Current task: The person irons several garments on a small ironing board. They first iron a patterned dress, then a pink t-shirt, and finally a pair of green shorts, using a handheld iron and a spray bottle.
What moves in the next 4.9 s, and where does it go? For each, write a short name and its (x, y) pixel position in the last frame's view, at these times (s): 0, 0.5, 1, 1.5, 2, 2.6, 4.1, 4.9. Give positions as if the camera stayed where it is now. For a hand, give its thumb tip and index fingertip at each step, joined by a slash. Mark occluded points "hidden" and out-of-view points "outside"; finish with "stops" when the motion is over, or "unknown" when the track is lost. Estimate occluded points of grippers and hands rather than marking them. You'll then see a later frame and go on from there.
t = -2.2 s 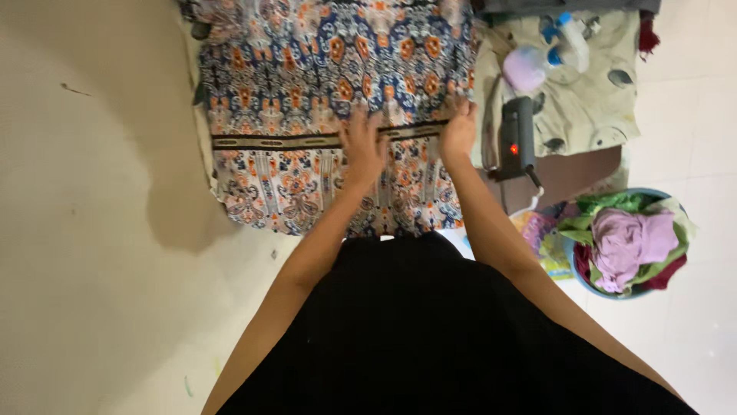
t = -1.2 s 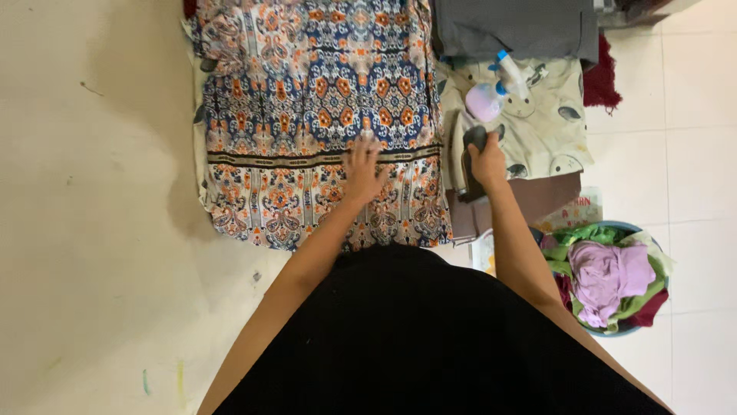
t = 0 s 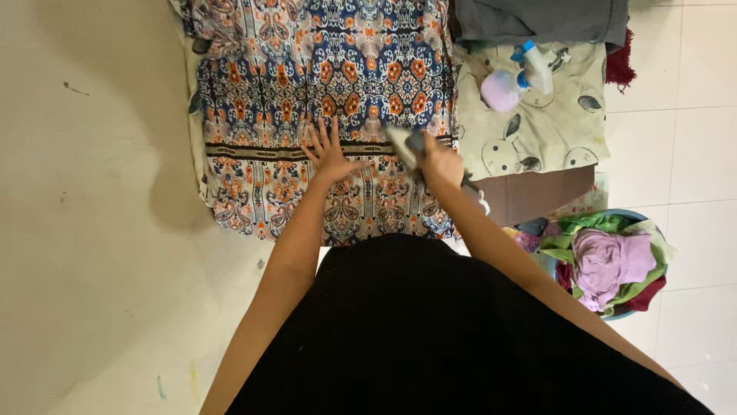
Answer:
patterned dress: (327, 121) (327, 121) (327, 121) (327, 121) (327, 121) (342, 164) (345, 135) (346, 78)
clothes iron: (415, 152) (407, 138) (440, 116) (372, 121) (337, 147) (307, 151) (492, 160) (492, 160)
left hand: (372, 165)/(331, 116) (368, 165)/(329, 117) (341, 149)/(322, 124) (260, 153)/(222, 139) (256, 151)/(213, 140) (237, 151)/(229, 152) (278, 126)/(271, 126) (246, 37)/(231, 38)
right hand: (419, 147)/(430, 141) (418, 143)/(431, 117) (438, 109)/(457, 106) (369, 118)/(381, 106) (339, 148)/(343, 134) (313, 148)/(316, 135) (422, 113)/(432, 100) (432, 29)/(436, 11)

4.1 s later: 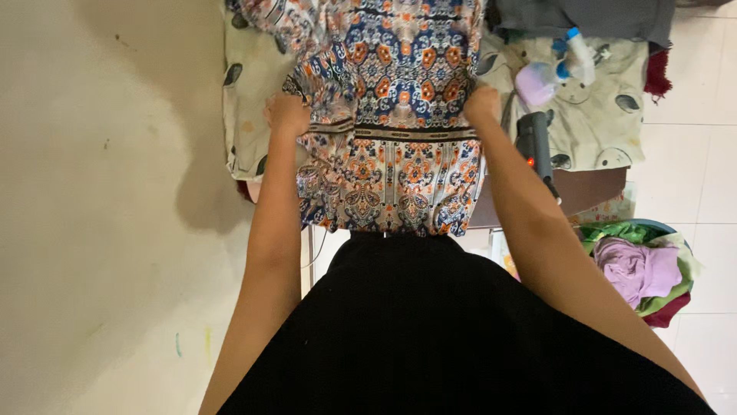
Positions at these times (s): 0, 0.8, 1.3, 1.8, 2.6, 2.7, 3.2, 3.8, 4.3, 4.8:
patterned dress: (386, 110) (392, 52) (386, 56) (372, 76) (394, 53) (397, 53) (390, 58) (368, 61) stops
clothes iron: (533, 144) (533, 144) (533, 144) (533, 144) (533, 144) (533, 144) (536, 135) (496, 125) (476, 55) (462, 94)
left hand: (317, 97)/(310, 97) (297, 3)/(280, 4) (312, 97)/(298, 98) (262, 123)/(237, 127) (431, 139)/(418, 140) (434, 139)/(421, 139) (450, 144)/(448, 133) (424, 137)/(419, 126) (392, 130)/(377, 109) (388, 148)/(373, 125)
right hand: (464, 96)/(475, 84) (484, 9)/outside (463, 109)/(484, 92) (505, 106)/(513, 96) (472, 128)/(482, 110) (473, 128)/(483, 111) (527, 128)/(548, 110) (498, 116)/(514, 104) (467, 52)/(489, 38) (450, 87)/(472, 78)

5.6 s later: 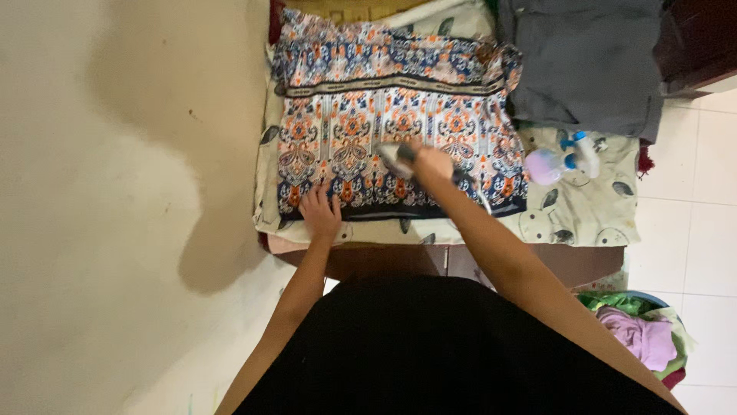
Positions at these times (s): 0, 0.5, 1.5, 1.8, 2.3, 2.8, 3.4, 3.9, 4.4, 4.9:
patterned dress: (397, 127) (397, 127) (397, 127) (421, 112) (447, 100) (442, 102) (430, 122) (426, 137) (421, 135) (420, 158)
clothes iron: (412, 164) (362, 158) (341, 190) (453, 160) (549, 155) (609, 165) (550, 173) (609, 116) stops
left hand: (335, 196)/(325, 185) (309, 208)/(294, 198) (302, 201)/(284, 194) (370, 177)/(372, 164) (477, 180)/(475, 163) (467, 165)/(464, 162) (434, 196)/(436, 193) (414, 210)/(415, 208) (434, 244)/(434, 226) (393, 178)/(416, 176)
right hand: (407, 165)/(412, 151) (357, 159)/(371, 147) (343, 187)/(352, 176) (444, 152)/(468, 148) (523, 149)/(549, 144) (585, 177)/(592, 176) (534, 193)/(547, 187) (445, 215)/(435, 194) (454, 205)/(451, 204) (445, 272)/(426, 248)

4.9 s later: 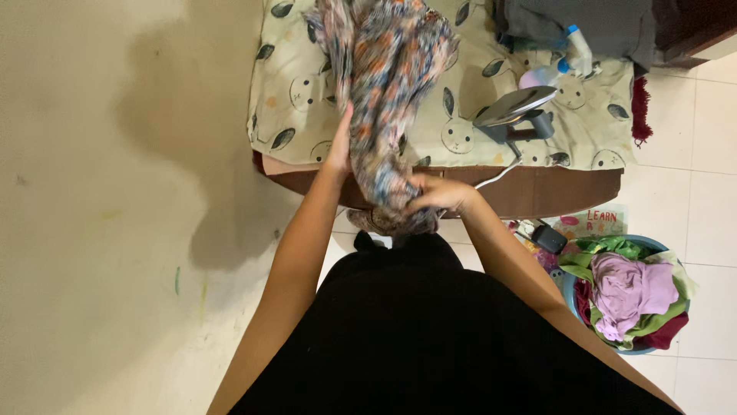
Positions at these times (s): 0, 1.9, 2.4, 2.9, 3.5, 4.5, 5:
patterned dress: (386, 92) hidden outside outside outside outside outside

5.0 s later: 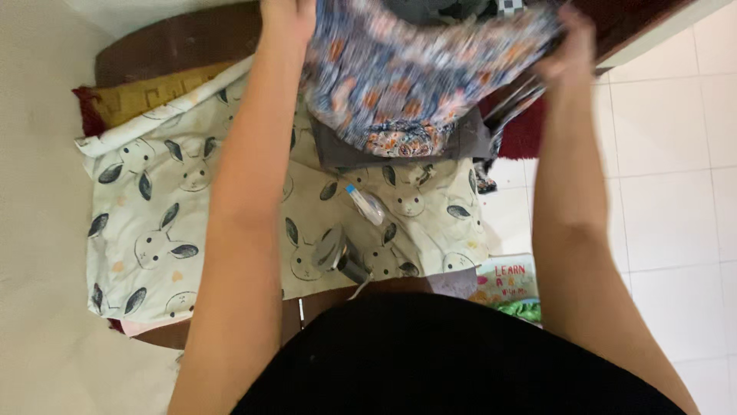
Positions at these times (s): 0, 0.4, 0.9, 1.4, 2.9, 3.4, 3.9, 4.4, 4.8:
patterned dress: (409, 81) (556, 64) (388, 93) (378, 89) stops
pink t-shirt: (523, 330) (523, 330) (523, 330) (523, 330) (523, 330) (523, 330) (554, 358) (567, 355) (555, 408)
left hand: outside (244, 2)/outside (316, 138)/(295, 124) (298, 148)/(302, 141) outside (527, 393)/(529, 386) (547, 391)/(543, 386) (547, 371)/(541, 359) outside

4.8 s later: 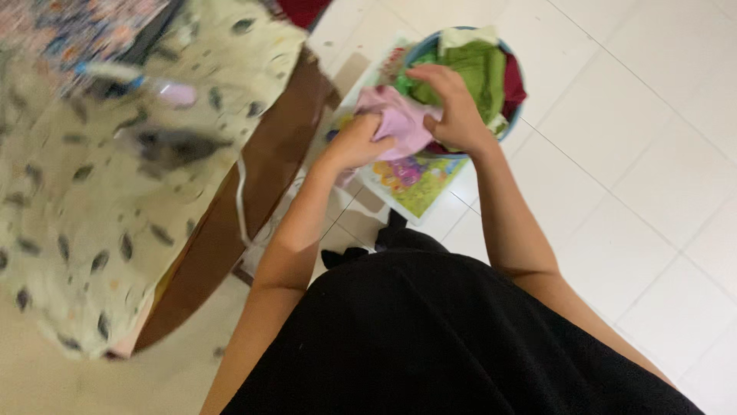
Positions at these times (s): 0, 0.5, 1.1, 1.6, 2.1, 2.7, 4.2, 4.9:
pink t-shirt: (391, 122) (296, 192) (221, 207) (181, 187) (209, 185) (220, 197) (179, 201) (187, 197)
left hand: (394, 143)/(389, 132) (233, 183)/(228, 169) (76, 290)/(57, 288) (51, 210)/(57, 207) (191, 241)/(197, 245) (191, 270)/(184, 275) (231, 184)/(226, 181) (169, 270)/(164, 278)
right hand: (422, 119)/(414, 75) (320, 168)/(313, 156) (220, 157)/(225, 143) (132, 141)/(109, 115) (245, 174)/(256, 172) (259, 173)/(267, 145) (257, 163)/(268, 148) (262, 149)/(266, 138)

